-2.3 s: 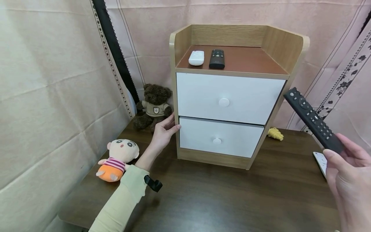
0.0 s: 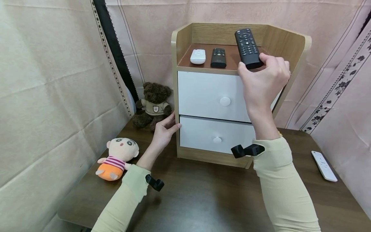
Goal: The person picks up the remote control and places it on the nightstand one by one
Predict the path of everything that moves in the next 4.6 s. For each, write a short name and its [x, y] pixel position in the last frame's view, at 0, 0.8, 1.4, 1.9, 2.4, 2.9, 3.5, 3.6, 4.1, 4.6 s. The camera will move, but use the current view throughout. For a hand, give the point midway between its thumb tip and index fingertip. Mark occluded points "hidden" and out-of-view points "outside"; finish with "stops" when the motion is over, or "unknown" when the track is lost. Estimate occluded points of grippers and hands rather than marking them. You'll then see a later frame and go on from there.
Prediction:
large black remote control: [248, 48] [240, 59] stops
right hand: [250, 56] [239, 60] [243, 60] [260, 59] [311, 88] [340, 125] [341, 158] [341, 162] [336, 172] [332, 175]

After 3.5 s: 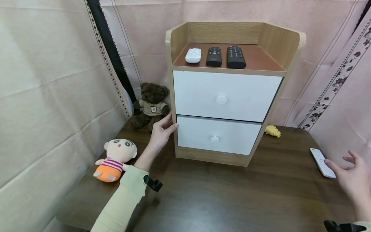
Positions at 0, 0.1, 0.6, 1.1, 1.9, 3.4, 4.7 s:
slim white remote control: [322, 162] [322, 162] [322, 162] [323, 164] [324, 165] [311, 148] [311, 129]
right hand: [338, 155] [339, 159] [334, 169] [330, 172] [331, 176] [323, 158] [328, 140]

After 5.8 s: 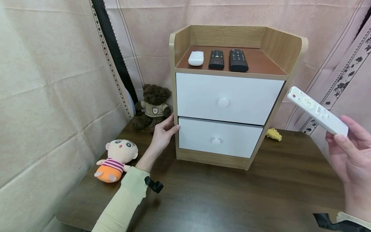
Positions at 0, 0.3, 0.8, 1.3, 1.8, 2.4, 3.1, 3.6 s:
slim white remote control: [318, 112] [314, 103] [294, 80] [276, 60] [269, 53] [262, 53] [257, 61] hidden
right hand: [337, 126] [332, 117] [309, 96] [287, 76] [272, 63] [262, 58] [259, 61] unknown

